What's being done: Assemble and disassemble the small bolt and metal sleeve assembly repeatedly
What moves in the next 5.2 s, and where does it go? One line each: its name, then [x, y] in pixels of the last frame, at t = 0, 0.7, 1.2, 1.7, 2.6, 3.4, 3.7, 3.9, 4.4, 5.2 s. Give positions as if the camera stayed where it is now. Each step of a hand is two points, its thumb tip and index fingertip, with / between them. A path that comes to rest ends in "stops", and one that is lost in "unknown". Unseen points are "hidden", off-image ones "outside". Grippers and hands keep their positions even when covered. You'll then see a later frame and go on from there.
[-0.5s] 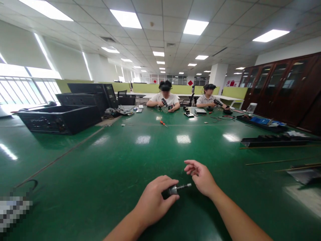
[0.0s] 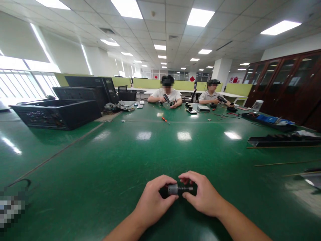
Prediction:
left hand: [174, 197]/[177, 187] [176, 197]/[178, 188] [176, 196]/[178, 187] [175, 196]/[178, 187] [174, 194]/[176, 186] [173, 193]/[175, 185] [173, 192]/[174, 184] [172, 192]/[174, 184] [171, 191]/[173, 183] [171, 190]/[172, 181]
right hand: [187, 195]/[179, 181] [183, 196]/[179, 192] [184, 195]/[181, 193] [183, 195]/[181, 192] [184, 192]/[182, 191] [184, 191]/[182, 190] [185, 191]/[183, 190] [185, 190]/[183, 189] [185, 190]/[183, 188] [185, 188]/[183, 187]

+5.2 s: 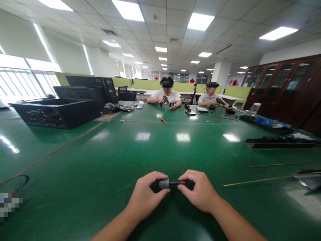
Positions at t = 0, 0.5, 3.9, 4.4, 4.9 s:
metal sleeve and bolt assembly: [166, 183] [165, 182] hidden hidden [113, 175]
right hand: [180, 186]/[178, 185] [181, 185]/[179, 184] [166, 206]/[164, 205] [166, 213]/[163, 203] [173, 203]/[167, 186]

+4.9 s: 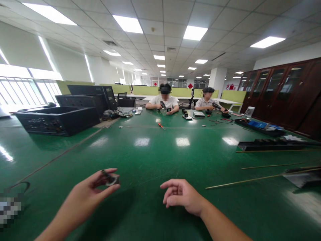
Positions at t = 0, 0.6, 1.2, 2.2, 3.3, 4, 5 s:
metal sleeve and bolt assembly: [110, 179] [161, 188] [162, 189] [162, 189] [161, 188] [160, 187] [159, 186]
left hand: [120, 185]/[117, 172] [161, 196]/[164, 187] [162, 197]/[166, 187] [163, 194]/[165, 187] [161, 192]/[164, 185] [161, 190]/[163, 183] [160, 189]/[161, 182]
right hand: [166, 205]/[162, 189] [174, 195]/[169, 176] [169, 195]/[165, 189] [167, 192]/[166, 190] [169, 190]/[167, 189] [169, 190]/[167, 189] [170, 188]/[167, 188]

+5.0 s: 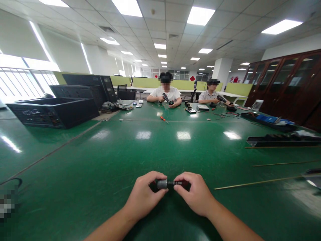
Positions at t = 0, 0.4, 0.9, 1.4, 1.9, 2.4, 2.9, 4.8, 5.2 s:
metal sleeve and bolt assembly: [164, 184] [163, 184] [164, 183] [163, 183] [163, 182] [162, 182] [162, 182] hidden outside
right hand: [176, 186]/[173, 186] [178, 186]/[174, 185] [177, 186]/[175, 185] [178, 186]/[175, 185] [178, 185]/[175, 184] [178, 185]/[175, 183] [179, 185]/[176, 183] [183, 170]/[190, 189] [176, 188]/[179, 199]

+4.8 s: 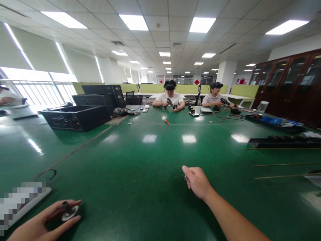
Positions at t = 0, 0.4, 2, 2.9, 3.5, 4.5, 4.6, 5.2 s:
metal sleeve and bolt assembly: hidden [54, 221] [54, 221] [138, 189] [169, 178] [170, 181] stops
right hand: [183, 166]/[188, 183] [175, 179]/[178, 190] [169, 210]/[165, 198] [176, 181]/[175, 178] [188, 184]/[179, 175] [176, 185]/[174, 182] stops

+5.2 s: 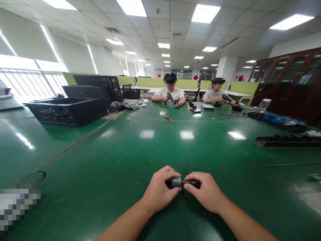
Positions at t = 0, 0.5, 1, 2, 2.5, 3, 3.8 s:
metal sleeve and bolt assembly: [178, 182] [177, 181] [177, 181] [177, 185] [176, 182] [173, 180] [172, 177]
left hand: [178, 188]/[182, 179] [177, 187]/[182, 178] [177, 186]/[181, 178] [179, 191]/[181, 181] [177, 188]/[180, 178] [175, 186]/[178, 176] [172, 183]/[177, 174]

